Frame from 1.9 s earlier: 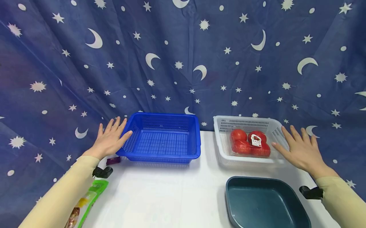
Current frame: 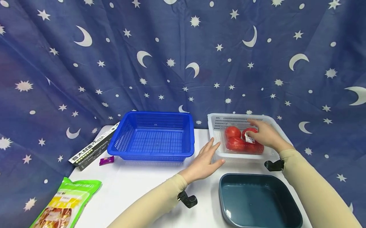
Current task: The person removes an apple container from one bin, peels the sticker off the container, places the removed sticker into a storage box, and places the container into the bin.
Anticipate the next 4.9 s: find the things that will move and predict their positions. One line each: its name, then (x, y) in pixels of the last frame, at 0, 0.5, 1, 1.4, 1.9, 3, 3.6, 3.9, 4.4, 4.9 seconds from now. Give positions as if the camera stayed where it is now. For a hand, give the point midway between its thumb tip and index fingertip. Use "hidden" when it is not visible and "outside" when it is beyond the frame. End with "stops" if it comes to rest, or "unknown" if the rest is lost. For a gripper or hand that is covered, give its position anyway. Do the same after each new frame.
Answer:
clear plastic container of red fruit: (244, 140) (244, 140) (244, 140) (244, 140) (244, 139) (242, 135) (245, 125) (245, 124) (242, 127) (235, 134)
white printed sticker: (250, 137) (250, 137) (250, 137) (250, 137) (249, 137) (244, 131) (248, 121) (248, 120) (248, 123) (240, 130)
left hand: (221, 150) (220, 149) (219, 150) (219, 150) (216, 146) (218, 148) (218, 146) (217, 141) (207, 136) (197, 135)
right hand: (246, 127) (249, 129) (262, 131) (266, 137) (264, 138) (260, 129) (265, 121) (266, 120) (264, 123) (256, 129)

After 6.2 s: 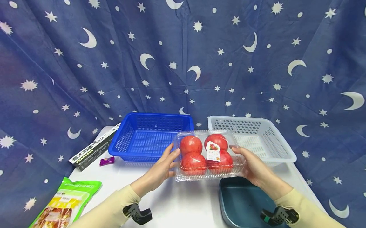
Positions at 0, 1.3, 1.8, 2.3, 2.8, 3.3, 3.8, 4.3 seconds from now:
clear plastic container of red fruit: (206, 155) (182, 188) (172, 198) stops
white printed sticker: (213, 151) (188, 185) (177, 195) stops
left hand: (176, 146) (152, 178) (143, 187) (144, 187) (144, 186) (141, 187) (146, 199) (146, 198)
right hand: (231, 147) (209, 177) (198, 192) (196, 191) (196, 191) (195, 192) (199, 188) (194, 174)

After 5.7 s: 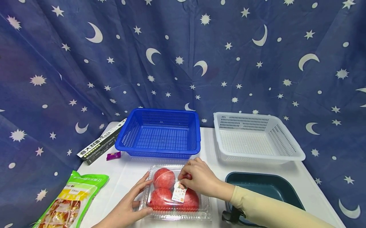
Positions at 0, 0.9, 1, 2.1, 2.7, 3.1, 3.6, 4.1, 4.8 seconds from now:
white printed sticker: (180, 191) (179, 193) (179, 193) (189, 182) (234, 176) (253, 187) (250, 197) (248, 199) (248, 196)
right hand: (181, 181) (180, 181) (180, 181) (191, 169) (236, 167) (252, 179) (250, 189) (248, 192) (249, 188)

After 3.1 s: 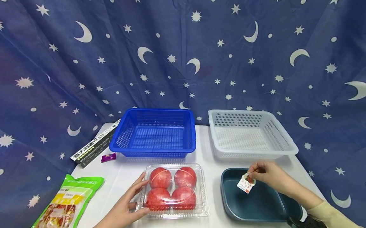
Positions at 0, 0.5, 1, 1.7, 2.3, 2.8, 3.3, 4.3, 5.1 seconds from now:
white printed sticker: (246, 183) (245, 193) (243, 195) stops
right hand: (247, 175) (245, 185) (244, 188) (245, 184) (234, 165) (209, 173) (200, 181) (193, 180) (192, 180)

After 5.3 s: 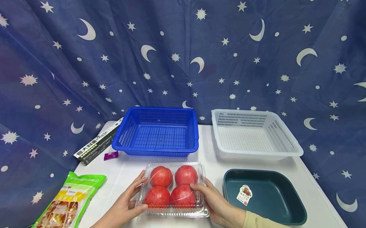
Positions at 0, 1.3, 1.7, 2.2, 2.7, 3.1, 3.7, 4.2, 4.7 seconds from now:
clear plastic container of red fruit: (173, 189) (178, 182) (179, 178) (181, 166) (180, 145) (178, 132) (173, 125) (167, 121) (163, 125)
left hand: (148, 190) (147, 180) (143, 171) (124, 146) (123, 141) (122, 143) stops
right hand: (195, 180) (201, 174) (203, 170) (207, 159) (206, 141) (200, 131) (191, 124) (183, 119) (174, 119)

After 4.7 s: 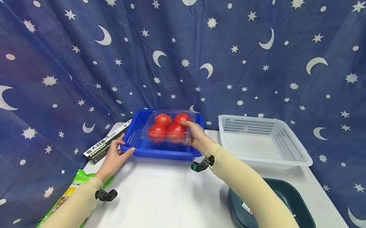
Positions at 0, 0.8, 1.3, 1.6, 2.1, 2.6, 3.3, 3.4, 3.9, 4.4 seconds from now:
clear plastic container of red fruit: (170, 127) (164, 132) stops
right hand: (182, 123) (176, 126) (174, 128) (174, 128) (176, 130) (178, 132) (180, 133) (180, 134) (182, 134) (184, 130)

